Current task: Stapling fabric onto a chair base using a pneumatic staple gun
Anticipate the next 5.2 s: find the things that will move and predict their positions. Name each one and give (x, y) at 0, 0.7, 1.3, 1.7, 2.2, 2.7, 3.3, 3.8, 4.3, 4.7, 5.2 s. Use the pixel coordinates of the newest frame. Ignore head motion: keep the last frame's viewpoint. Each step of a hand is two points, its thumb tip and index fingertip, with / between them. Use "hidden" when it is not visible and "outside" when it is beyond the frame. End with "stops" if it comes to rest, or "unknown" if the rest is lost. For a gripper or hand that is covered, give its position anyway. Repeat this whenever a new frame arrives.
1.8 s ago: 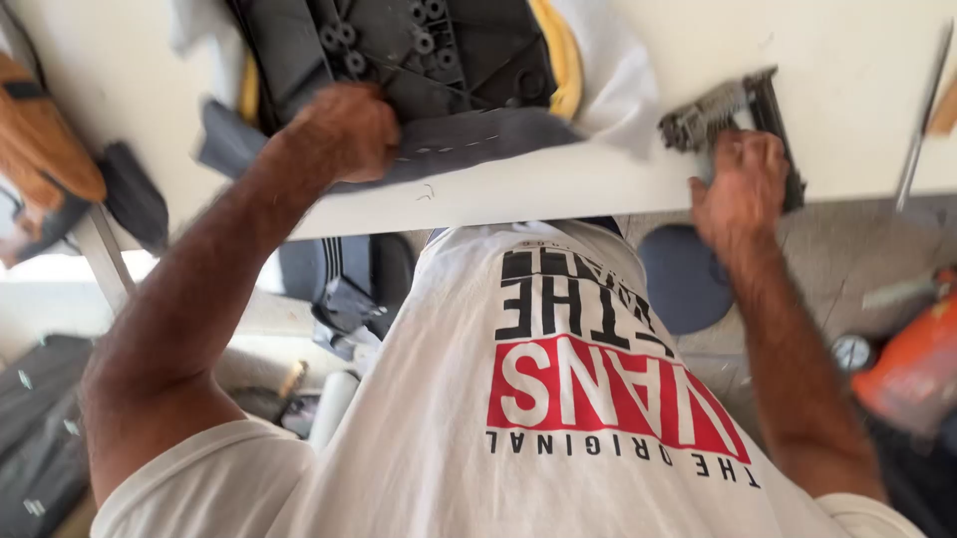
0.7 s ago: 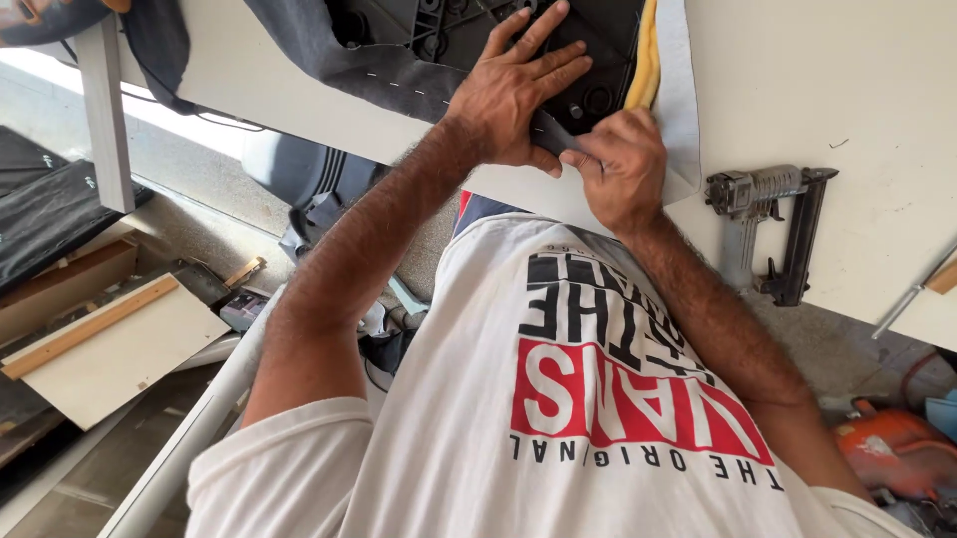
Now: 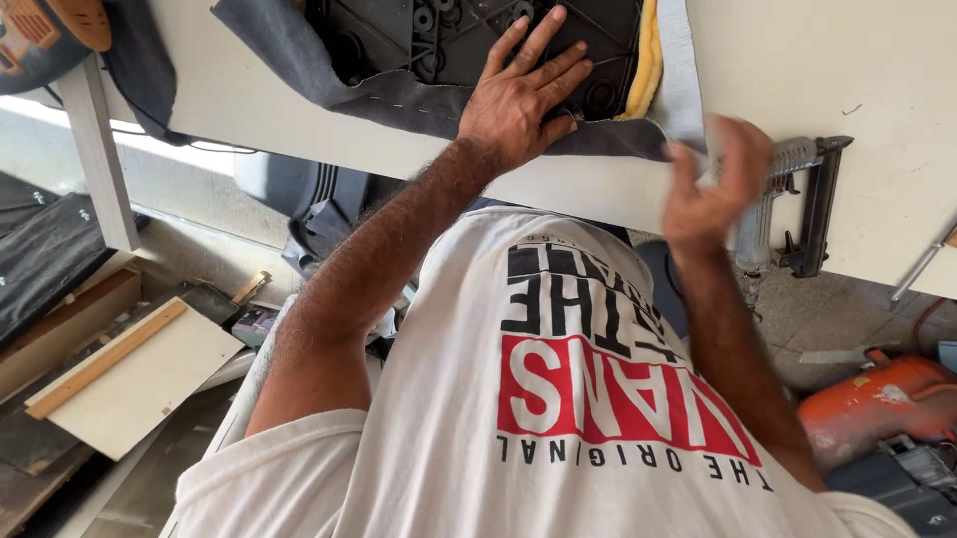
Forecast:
grey pneumatic staple gun: (785, 194) (635, 181) (632, 184) (810, 144) (833, 126) (833, 126) (792, 183) (620, 184) (791, 177) (815, 165) (815, 165)
black chair seat base with grey fabric: (464, 52) (482, 32) (473, 42) (466, 57) (482, 46) (489, 55) (477, 61) (466, 49) (473, 54) (497, 54) (560, 32)
left hand: (577, 122)/(591, 59) (591, 102)/(613, 48) (574, 92)/(598, 49) (561, 98)/(585, 52) (589, 177)/(575, 51) (587, 110)/(577, 58) (585, 111)/(575, 60) (587, 105)/(576, 56) (590, 106)/(578, 56) (541, 127)/(547, 78) (531, 196)/(542, 70)
right hand: (677, 142)/(708, 117) (617, 203)/(621, 204) (617, 203)/(624, 212) (799, 135)/(822, 122) (589, 155)/(602, 127) (595, 94)/(596, 95) (745, 233)/(753, 176) (606, 218)/(614, 240) (758, 187)/(766, 183) (593, 176)/(622, 118) (534, 154)/(558, 142)

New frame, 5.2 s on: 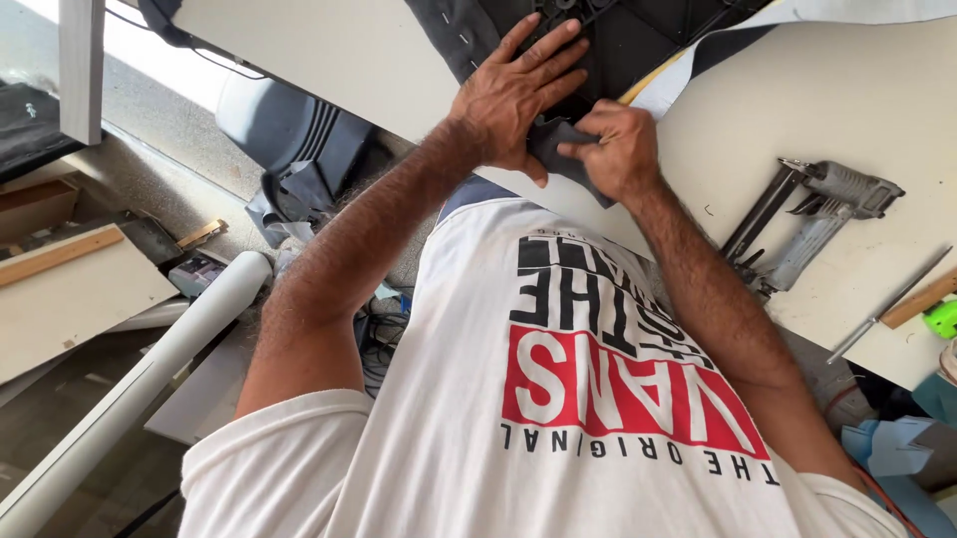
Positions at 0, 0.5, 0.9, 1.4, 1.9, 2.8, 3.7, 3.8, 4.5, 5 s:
grey pneumatic staple gun: (815, 217) (815, 217) (812, 226) (696, 168) (771, 202) (817, 202) (817, 202) (807, 208) (653, 193) (795, 209)
black chair seat base with grey fabric: (613, 37) (592, 48) (586, 27) (588, 12) (580, 23) (647, 48) (613, 53) (611, 57) (596, 51) (600, 54)
left hand: (545, 190)/(586, 69) (563, 140)/(587, 75) (658, 95)/(673, 31) (673, 80)/(688, 14) (649, 85)/(658, 31) (539, 198)/(571, 67) (568, 141)/(561, 95) (575, 141)/(570, 97) (630, 102)/(624, 64) (623, 106)/(615, 67)
right hand: (556, 150)/(583, 144) (761, 138)/(804, 131) (787, 240)/(818, 236) (672, 203)/(672, 208) (746, 229)/(751, 214) (552, 208)/(593, 183) (764, 163)/(823, 158) (781, 224)/(862, 224) (624, 227)/(621, 214) (778, 217)/(837, 228)

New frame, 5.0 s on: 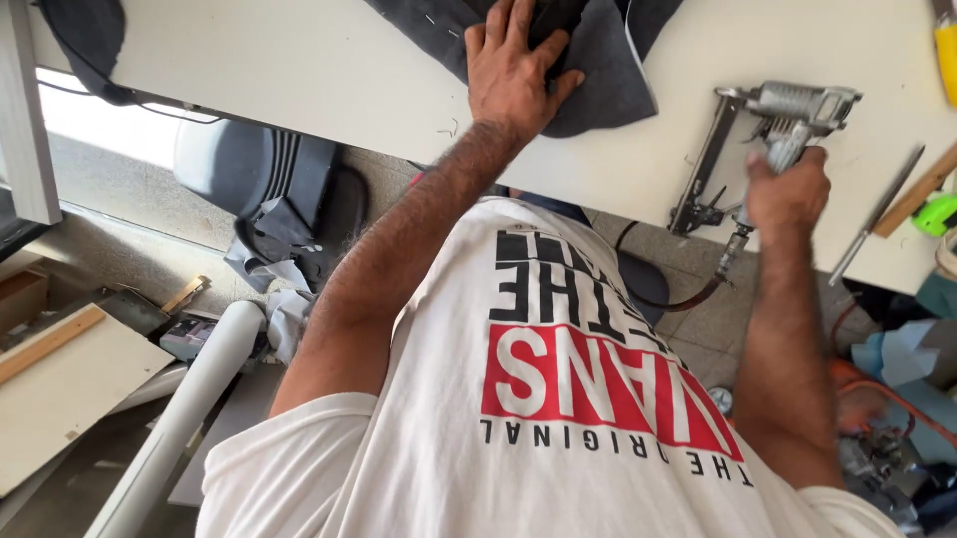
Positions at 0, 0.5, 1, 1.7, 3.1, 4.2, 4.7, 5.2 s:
grey pneumatic staple gun: (770, 142) (780, 131) (780, 131) (766, 138) (790, 132) (790, 132) (790, 132) (717, 158)
black chair seat base with grey fabric: (546, 27) (587, 5) (583, 16) (569, 9) (578, 9) outside outside outside
left hand: (579, 75)/(563, 38) (569, 86)/(549, 52) (544, 170)/(535, 29) (560, 92)/(552, 43) (567, 80)/(557, 37) (568, 157)/(524, 30) (552, 99)/(526, 33) (545, 78)/(533, 31)
right hand: (755, 153)/(813, 152) (580, 80)/(602, 37) (552, 136)/(571, 102) (743, 154)/(794, 145) (610, 142)/(640, 85) (548, 114)/(558, 114) (776, 114)/(850, 85) (688, 202)/(680, 168)

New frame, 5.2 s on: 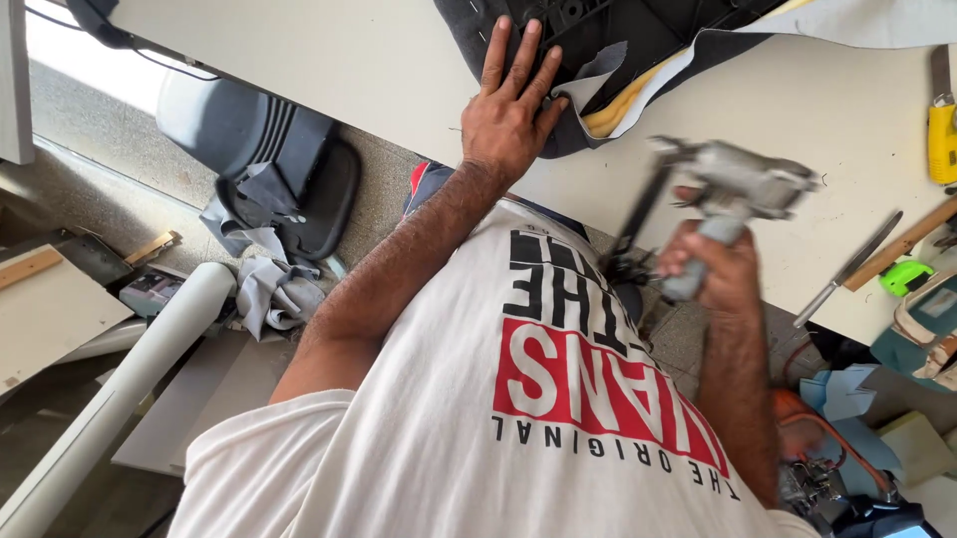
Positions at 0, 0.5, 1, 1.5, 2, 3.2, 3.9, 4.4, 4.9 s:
grey pneumatic staple gun: (718, 202) (598, 177) (738, 170) (766, 160) (766, 160) (640, 195) (721, 181) (765, 156) (765, 156)
black chair seat base with grey fabric: (628, 27) (637, 15) (636, 21) outside outside (628, 28) (664, 10) outside outside
left hand: (563, 94)/(560, 47) (564, 90)/(564, 44) (561, 95)/(558, 44) (554, 111)/(552, 38) (592, 156)/(532, 38) (558, 95)/(540, 38) (558, 94)/(536, 41) (545, 91)/(544, 32) (585, 147)/(560, 28)
right hand: (683, 239)/(680, 204) (592, 224)/(603, 213) (744, 196)/(799, 167) (570, 151)/(583, 112) (570, 127)/(578, 119) (623, 229)/(623, 198) (703, 205)/(708, 203) (563, 161)/(587, 108) (577, 125)/(584, 115)

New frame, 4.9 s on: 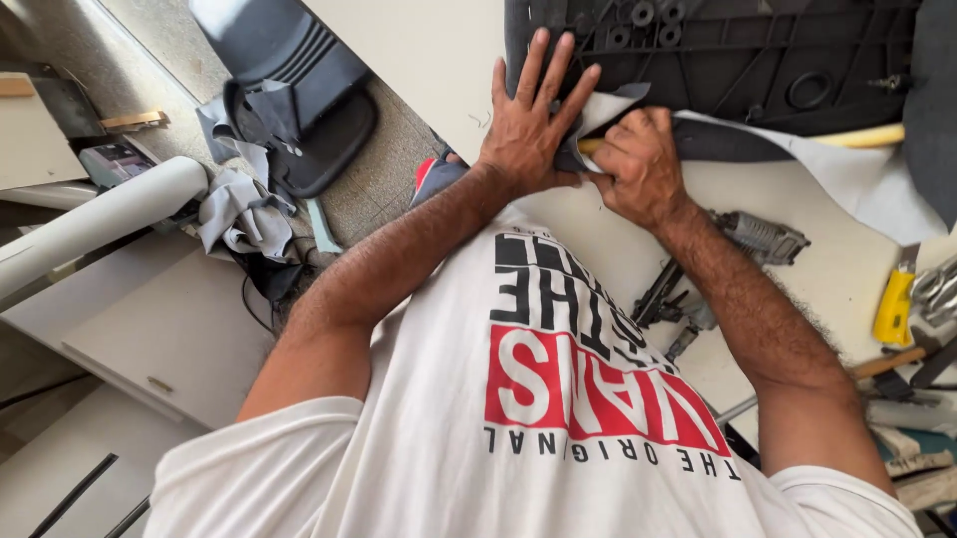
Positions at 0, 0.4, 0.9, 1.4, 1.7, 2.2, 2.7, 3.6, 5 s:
grey pneumatic staple gun: (740, 257) (740, 257) (740, 257) (687, 262) (605, 215) (620, 251) (744, 242) (883, 279) (629, 282)
black chair seat base with grey fabric: (733, 60) (720, 62) (710, 84) (702, 92) (703, 85) (681, 81) (641, 18) outside (624, 109)
left hand: (581, 186)/(597, 66) (599, 167)/(590, 78) (580, 137)/(589, 76) (589, 135)/(601, 81) (587, 130)/(599, 79) (594, 150)/(626, 74) (593, 161)/(620, 112) (670, 137)/(619, 116) (615, 192)/(604, 183)
right hand: (579, 162)/(590, 154) (585, 141)/(589, 147) (671, 144)/(699, 131) (656, 287)/(667, 249) (579, 243)/(578, 263) (586, 277)/(586, 261) (654, 247)/(719, 225) (708, 96)/(708, 120) (607, 307)/(614, 313)

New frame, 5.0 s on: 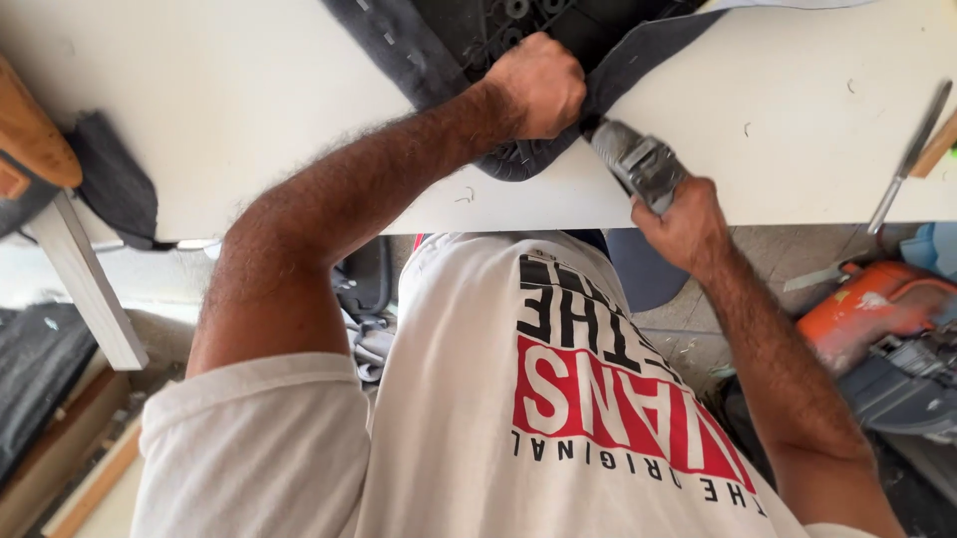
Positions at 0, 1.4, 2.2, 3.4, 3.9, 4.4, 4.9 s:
grey pneumatic staple gun: (640, 167) (718, 181) (718, 181) (633, 170) (625, 146) (620, 162) (585, 161)
black chair seat base with grey fabric: (516, 30) (474, 52) (485, 40) (468, 67) (487, 55) (516, 58) (513, 53)
left hand: (568, 104)/(553, 103) (491, 200)/(484, 142) (560, 164)/(515, 145) (611, 60)/(571, 66) (582, 100)/(551, 76) (553, 68)/(532, 75) (562, 61)/(537, 71)
right hand: (636, 204)/(647, 200) (518, 182)/(545, 170) (568, 127)/(561, 143) (617, 204)/(635, 219) (608, 185)/(605, 175) (600, 195)/(607, 216) (576, 201)/(569, 182)

